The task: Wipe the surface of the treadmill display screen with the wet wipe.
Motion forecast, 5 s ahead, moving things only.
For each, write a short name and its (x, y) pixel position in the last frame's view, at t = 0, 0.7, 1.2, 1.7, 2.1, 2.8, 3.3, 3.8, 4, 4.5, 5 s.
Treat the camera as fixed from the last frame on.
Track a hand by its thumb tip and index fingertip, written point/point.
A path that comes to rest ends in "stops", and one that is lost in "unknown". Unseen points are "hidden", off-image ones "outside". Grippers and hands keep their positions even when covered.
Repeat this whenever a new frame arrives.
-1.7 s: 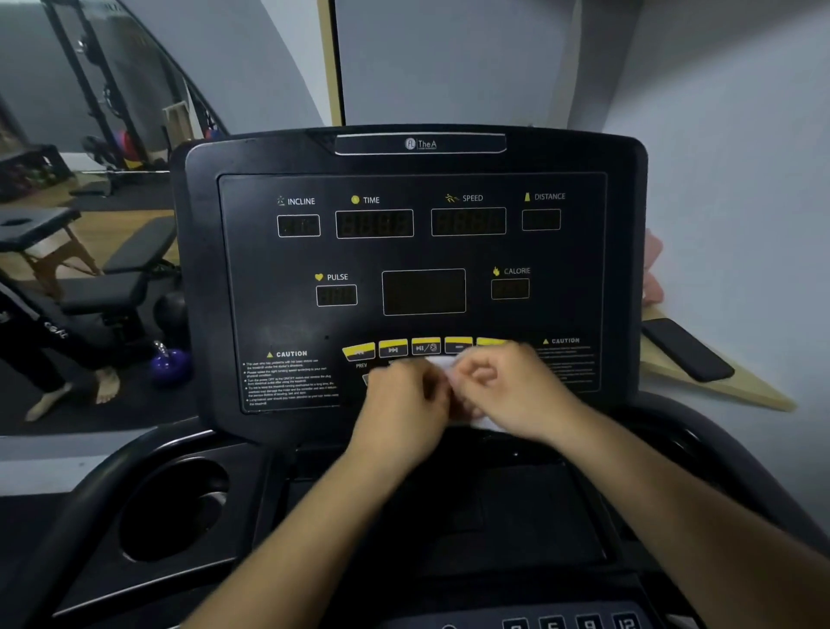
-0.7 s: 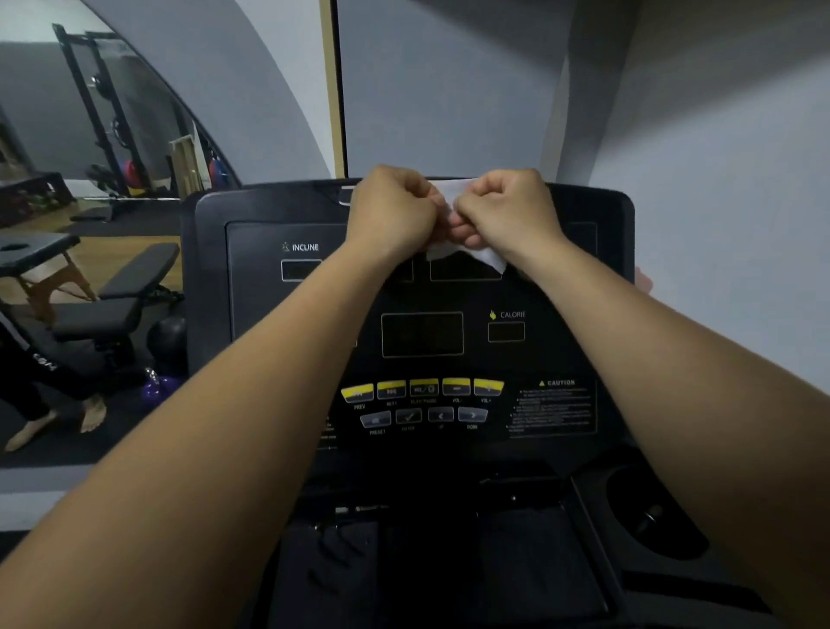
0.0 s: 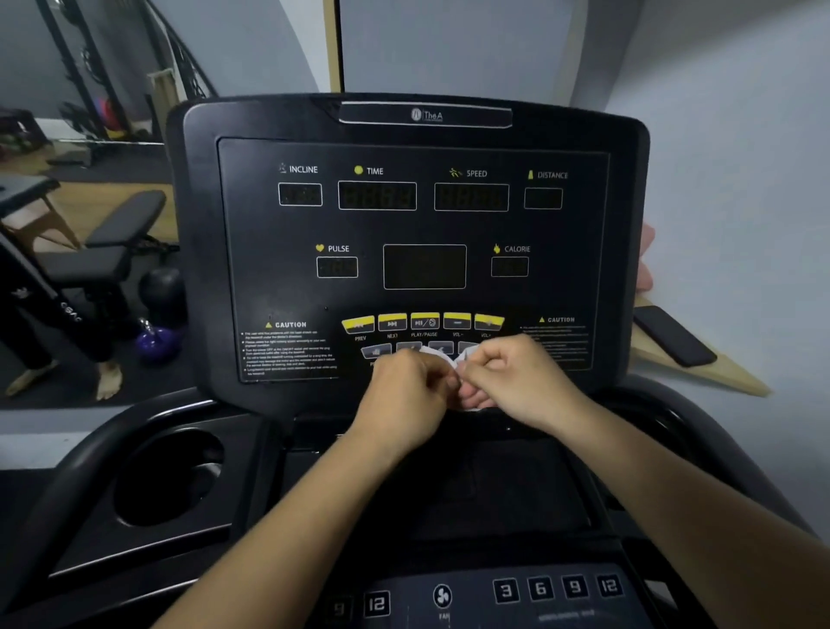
white wet wipe: (456, 368) (412, 141) (384, 250) (367, 385) (365, 292) (301, 178) (304, 383) (291, 269) (263, 144) (247, 61) (240, 125)
left hand: (450, 375)/(460, 387) (365, 124)/(378, 141) (349, 245)/(357, 259) (359, 393)/(362, 391) (327, 275)/(336, 289) (275, 151)/(269, 162) (284, 372)/(272, 383) (257, 236)/(254, 249) (241, 145)/(242, 155) (187, 93)/(182, 99) (214, 136)/(193, 93)
right hand: (460, 369)/(463, 384) (397, 118)/(398, 117) (381, 246)/(379, 239) (377, 386)/(372, 387) (352, 262)/(350, 271) (295, 150)/(287, 155) (302, 367)/(294, 371) (293, 237)/(283, 244) (269, 156)/(265, 153) (237, 135)/(225, 107) (210, 87)/(223, 69)

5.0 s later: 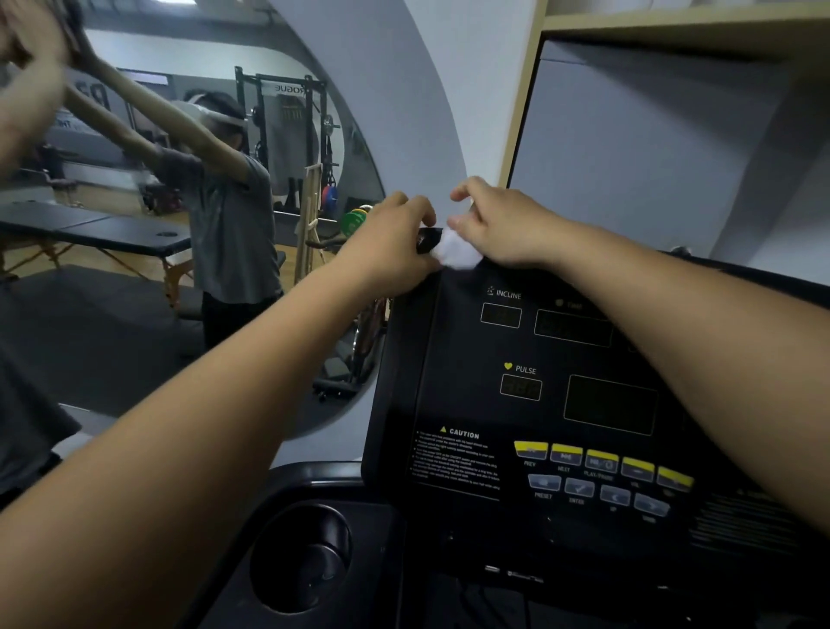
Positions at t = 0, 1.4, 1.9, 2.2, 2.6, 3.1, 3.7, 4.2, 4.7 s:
white wet wipe: (455, 249) (423, 287) (408, 367) (394, 447) (421, 304) (412, 350) (455, 215) (401, 361) (392, 488)
left hand: (436, 257)/(427, 221) (427, 286)/(416, 295) (411, 382)/(416, 363) (401, 465)/(402, 441) (427, 314)/(422, 311) (398, 353)/(416, 359) (437, 208)/(442, 245) (399, 382)/(413, 382) (412, 512)/(404, 506)
right hand: (445, 220)/(450, 204) (447, 287)/(454, 282) (444, 372)/(439, 358) (433, 436)/(419, 423) (445, 387)/(425, 340) (436, 428)/(418, 376) (436, 280)/(448, 221) (431, 444)/(415, 381) (476, 521)/(425, 487)

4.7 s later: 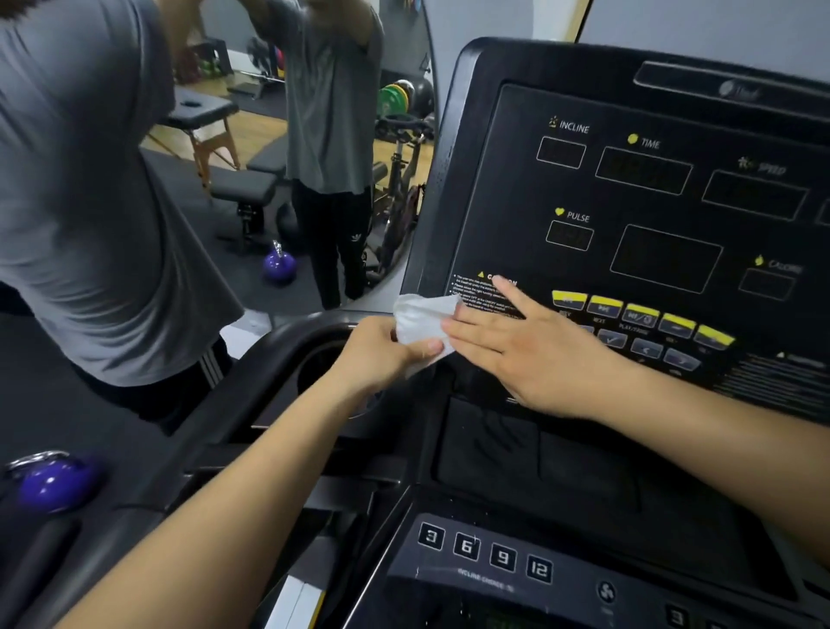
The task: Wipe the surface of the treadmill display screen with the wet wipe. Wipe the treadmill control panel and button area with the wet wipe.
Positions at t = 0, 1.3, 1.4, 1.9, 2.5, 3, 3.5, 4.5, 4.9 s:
white wet wipe: (425, 327) (472, 391) (487, 412) (500, 450) (524, 454) (460, 419) (500, 426) (456, 416) (568, 328)
left hand: (443, 348)/(435, 344) (482, 386)/(468, 413) (500, 402)/(492, 434) (464, 399)/(468, 392) (469, 422)/(458, 420) (426, 426)/(429, 402) (422, 435)/(425, 413) (422, 437)/(425, 413) (441, 435)/(427, 412)
right hand: (502, 361)/(457, 329) (497, 432)/(503, 395) (492, 439)/(497, 407) (526, 472)/(521, 436) (559, 434)/(560, 423) (466, 427)/(463, 410) (494, 432)/(483, 426) (471, 420)/(458, 417) (565, 358)/(561, 360)

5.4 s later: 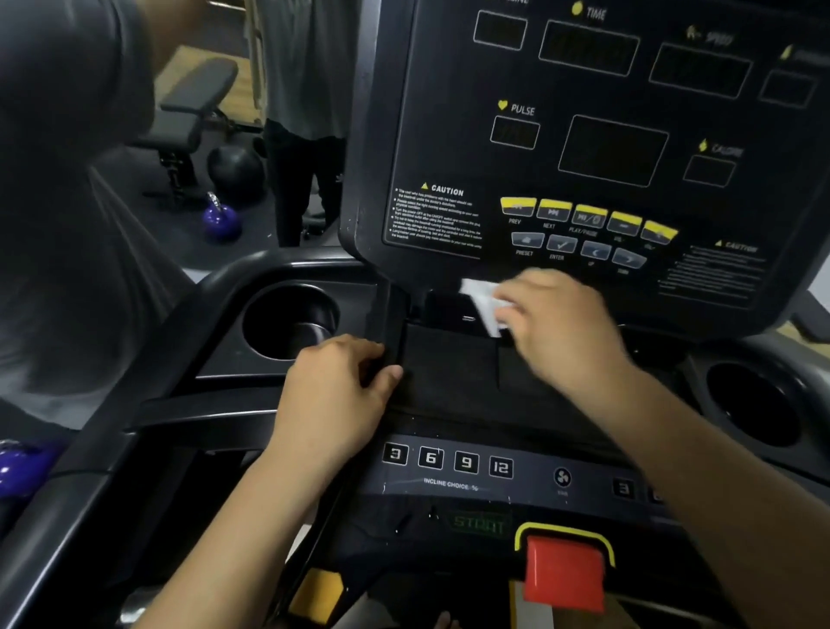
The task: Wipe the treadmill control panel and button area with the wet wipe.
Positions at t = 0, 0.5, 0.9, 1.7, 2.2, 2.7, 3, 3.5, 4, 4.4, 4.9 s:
white wet wipe: (486, 303) (431, 295) (614, 328) (663, 400) (660, 409) (655, 389) (668, 382) (672, 408) (658, 379) (617, 417) (455, 358)
left hand: (398, 361)/(382, 340) (412, 334)/(396, 333) (426, 333)/(415, 323) (409, 342)/(408, 334) (427, 316)/(411, 336) (394, 297)/(427, 313) (326, 300)/(366, 314) (452, 317)/(470, 348) (435, 305)/(462, 345) (438, 299)/(465, 335) (415, 303)/(447, 329)
right hand: (507, 324)/(499, 312) (471, 309)/(447, 291) (639, 338)/(632, 334) (692, 411)/(666, 398) (628, 430)/(635, 403) (615, 398)/(640, 397) (642, 392)/(677, 385) (683, 393)/(676, 376) (673, 376)/(670, 364) (623, 422)/(619, 427) (406, 428)/(432, 374)

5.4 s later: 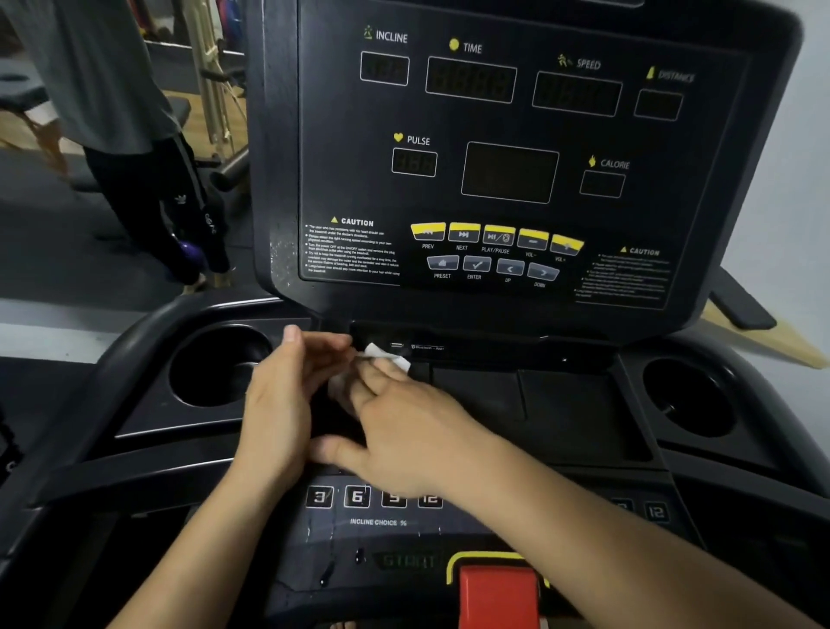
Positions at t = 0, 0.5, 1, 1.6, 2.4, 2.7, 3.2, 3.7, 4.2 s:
white wet wipe: (381, 362) (352, 375) (310, 404) (288, 366) (304, 371) (319, 373) (313, 349) (309, 332) (322, 369)
left hand: (295, 329)/(349, 347) (252, 336)/(308, 333) (213, 347)/(257, 337) (242, 330)/(265, 330) (296, 360)/(308, 346) (321, 382)/(344, 383) (331, 342)/(338, 341) (337, 362)/(318, 328) (337, 429)/(347, 384)
right hand: (313, 438)/(339, 373) (312, 429)/(330, 385) (251, 499)/(290, 396) (262, 414)/(268, 374) (269, 460)/(270, 410) (361, 432)/(345, 403) (361, 443)/(357, 412) (360, 435)/(355, 403) (369, 433)/(358, 404)

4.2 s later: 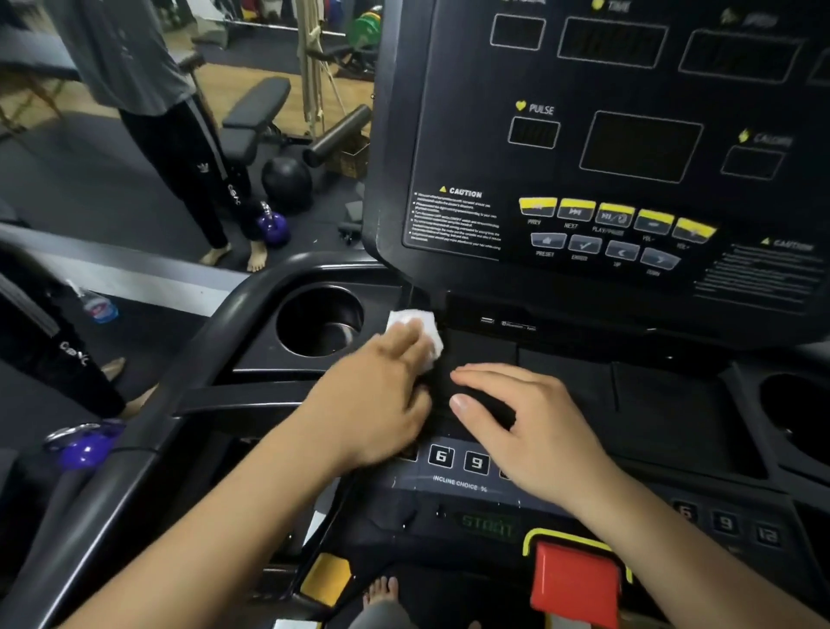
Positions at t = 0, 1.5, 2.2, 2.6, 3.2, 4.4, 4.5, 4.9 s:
white wet wipe: (414, 333) hidden (755, 473) (771, 479) outside (787, 508) (814, 549) outside
left hand: (425, 391)/(434, 352) (524, 432)/(511, 433) (762, 484)/(781, 493) (789, 483)/(758, 488) outside (751, 491)/(757, 481) (751, 490)/(760, 482) (751, 487)/(762, 474)
right hand: (459, 397)/(446, 371) (709, 414)/(684, 397) outside outside outside (815, 552)/(779, 496) outside/(801, 534) (797, 569)/(811, 498)

